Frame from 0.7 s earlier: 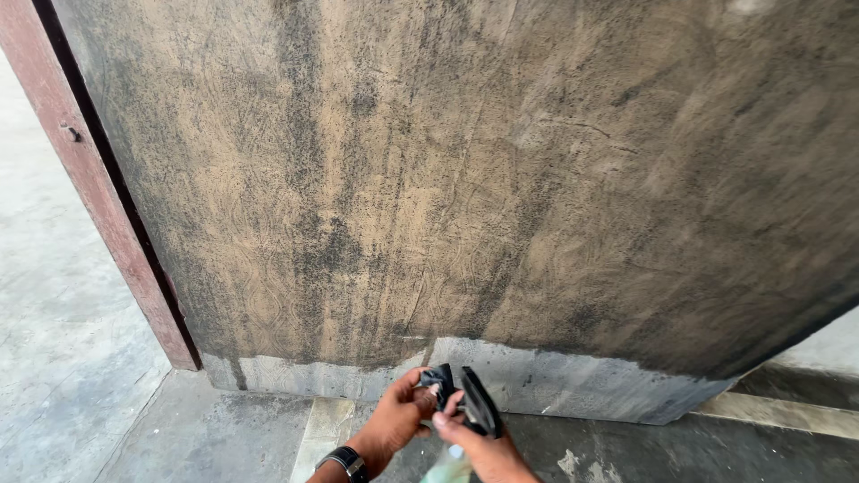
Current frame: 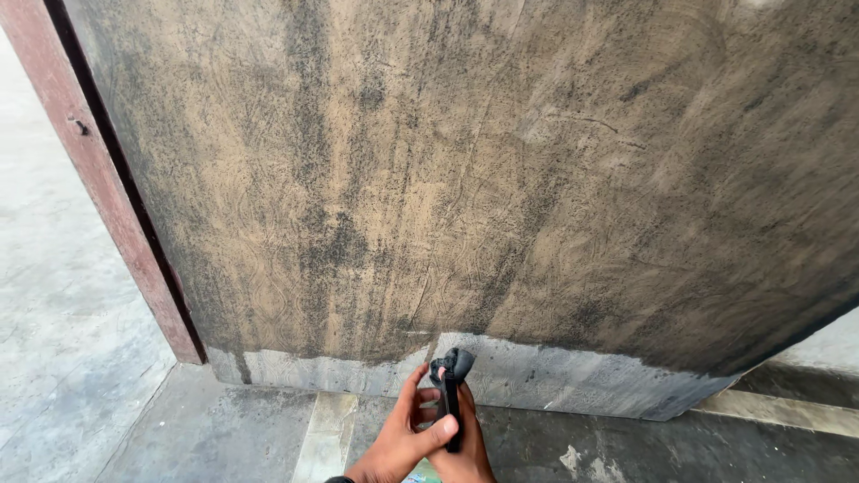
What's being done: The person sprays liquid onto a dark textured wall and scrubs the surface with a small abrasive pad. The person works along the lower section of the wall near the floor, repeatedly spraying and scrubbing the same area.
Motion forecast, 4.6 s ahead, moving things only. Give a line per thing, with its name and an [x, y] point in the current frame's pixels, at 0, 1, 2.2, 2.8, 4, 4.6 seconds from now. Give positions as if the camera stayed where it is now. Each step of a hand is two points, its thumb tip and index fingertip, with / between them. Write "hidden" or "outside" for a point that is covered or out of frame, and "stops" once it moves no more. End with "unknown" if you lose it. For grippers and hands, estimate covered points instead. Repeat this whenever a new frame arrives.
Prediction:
green spray bottle with black trigger head: [444, 427] [409, 418] [375, 368] [351, 354] [374, 350] [404, 350]
small dark abrasive pad: [454, 364] [484, 365] [461, 353] [439, 352] [457, 335] [499, 344]
left hand: [454, 420]/[427, 365] [424, 383]/[420, 371] [407, 330]/[396, 346] [374, 312]/[370, 325] [403, 311]/[397, 325] [432, 309]/[424, 321]
right hand: [418, 424]/[441, 371] [477, 377]/[487, 379] [462, 343]/[466, 347] [433, 345]/[450, 345] [459, 341]/[472, 339] [494, 339]/[508, 337]

